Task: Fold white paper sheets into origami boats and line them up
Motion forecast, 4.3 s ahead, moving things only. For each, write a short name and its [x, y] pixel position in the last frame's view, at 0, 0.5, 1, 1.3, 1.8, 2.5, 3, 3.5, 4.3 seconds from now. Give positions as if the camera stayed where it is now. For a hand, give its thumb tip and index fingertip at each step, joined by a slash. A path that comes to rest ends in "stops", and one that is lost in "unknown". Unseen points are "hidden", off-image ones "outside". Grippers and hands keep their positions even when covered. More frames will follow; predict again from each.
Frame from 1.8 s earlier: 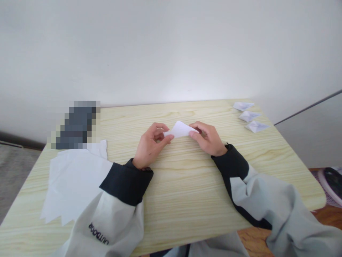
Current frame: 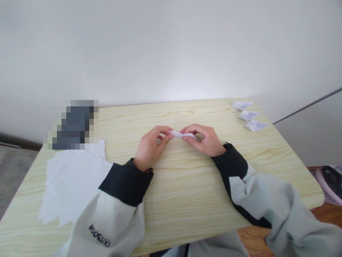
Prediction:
left hand: [173, 136]/[171, 136] [173, 136]/[173, 136] [175, 140]/[177, 140] [175, 139]/[175, 140] [174, 138]/[173, 138] [175, 138]/[173, 136] [176, 142]/[176, 141] [177, 141]/[176, 146] [172, 135]/[171, 142]
right hand: [185, 138]/[183, 137] [184, 140]/[183, 138] [184, 140]/[183, 139] [183, 139]/[181, 139] [183, 139]/[182, 135] [184, 138]/[183, 135] [183, 138]/[180, 136] [183, 139]/[180, 134] [186, 129]/[185, 139]

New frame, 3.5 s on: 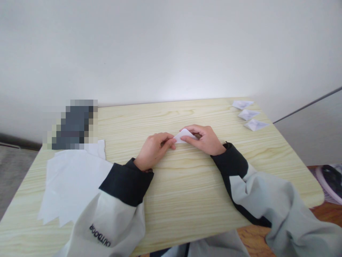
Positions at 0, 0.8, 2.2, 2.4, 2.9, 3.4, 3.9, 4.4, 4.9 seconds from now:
folded white paper: [182, 136] [178, 130] [179, 131] [179, 133] [178, 133] [181, 135] [180, 133] stops
left hand: [177, 140]/[176, 146] [172, 135]/[171, 142] [173, 138]/[172, 143] [175, 139]/[173, 148] [176, 139]/[174, 145] [179, 144]/[174, 129] [178, 142]/[175, 130] [176, 141]/[175, 129] [171, 140]/[175, 127]
right hand: [183, 139]/[180, 133] [186, 129]/[185, 139] [187, 130]/[183, 133] [186, 131]/[182, 135] [185, 133]/[181, 133] [184, 143]/[184, 129] [183, 141]/[182, 127] [182, 139]/[182, 123] [180, 140]/[180, 125]

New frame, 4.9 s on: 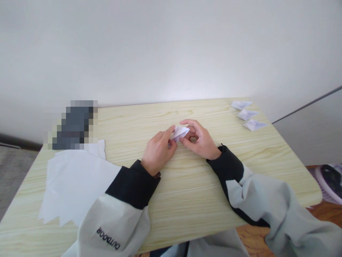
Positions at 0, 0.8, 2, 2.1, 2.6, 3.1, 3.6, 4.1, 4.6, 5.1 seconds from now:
folded white paper: [180, 132] [178, 129] [175, 131] [176, 132] [178, 136] [177, 136] [176, 137] [179, 139] [177, 139] [176, 139]
left hand: [171, 141]/[175, 128] [174, 136]/[176, 127] [171, 134]/[173, 131] [173, 134]/[175, 130] [176, 133]/[178, 128] [178, 134]/[177, 125] [176, 143]/[176, 125] [177, 139]/[176, 127] [179, 137]/[175, 130] [178, 134]/[174, 130]
right hand: [181, 141]/[180, 125] [180, 133]/[179, 120] [178, 135]/[179, 137] [179, 136]/[179, 135] [179, 133]/[177, 129] [180, 135]/[176, 129] [185, 140]/[176, 134] [188, 139]/[178, 135] [181, 139]/[181, 129] [181, 137]/[180, 133]

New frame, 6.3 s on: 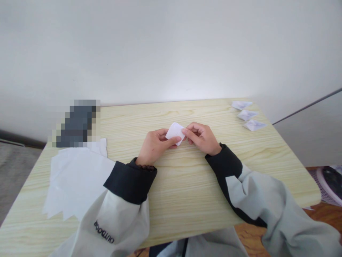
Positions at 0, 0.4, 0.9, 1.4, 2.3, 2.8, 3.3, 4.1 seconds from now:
folded white paper: [176, 133] [176, 131] [176, 131] [176, 132] [174, 133] [176, 135] [176, 140] [178, 135]
left hand: [183, 138]/[180, 134] [183, 140]/[181, 138] [183, 140]/[180, 138] [179, 131]/[182, 138] [181, 138]/[178, 137] [177, 132]/[179, 139] stops

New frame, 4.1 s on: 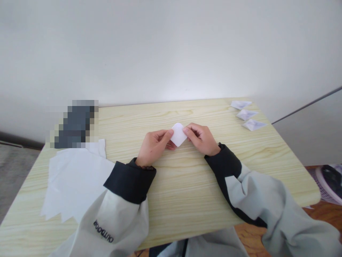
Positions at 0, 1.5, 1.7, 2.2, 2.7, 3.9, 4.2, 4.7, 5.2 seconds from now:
left hand: [177, 131]/[179, 135] [173, 141]/[176, 137] [173, 141]/[176, 139] [174, 139]/[176, 136] [172, 136]/[173, 136] [172, 136]/[172, 132] [172, 135]/[174, 133] [171, 137]/[174, 133] [174, 135]/[174, 134]
right hand: [183, 130]/[187, 139] [182, 134]/[180, 134] [184, 141]/[179, 136] [182, 138]/[180, 139] [183, 136]/[181, 137] [181, 133]/[178, 134] [181, 133]/[179, 134] [181, 134]/[181, 133] [183, 135]/[182, 132]

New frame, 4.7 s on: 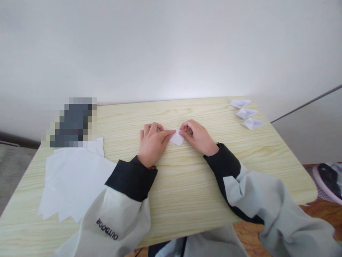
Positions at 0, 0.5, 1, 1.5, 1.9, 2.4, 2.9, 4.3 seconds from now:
left hand: [171, 135]/[174, 132] [174, 134]/[173, 133] [173, 134]/[172, 127] [174, 134]/[174, 129] [179, 133]/[177, 131] [179, 135]/[180, 137] [176, 135]/[178, 137] [174, 129]/[172, 131]
right hand: [181, 132]/[181, 131] [183, 133]/[182, 131] [182, 133]/[182, 129] [178, 135]/[179, 135] [180, 134]/[181, 135] [181, 133]/[186, 142] stops

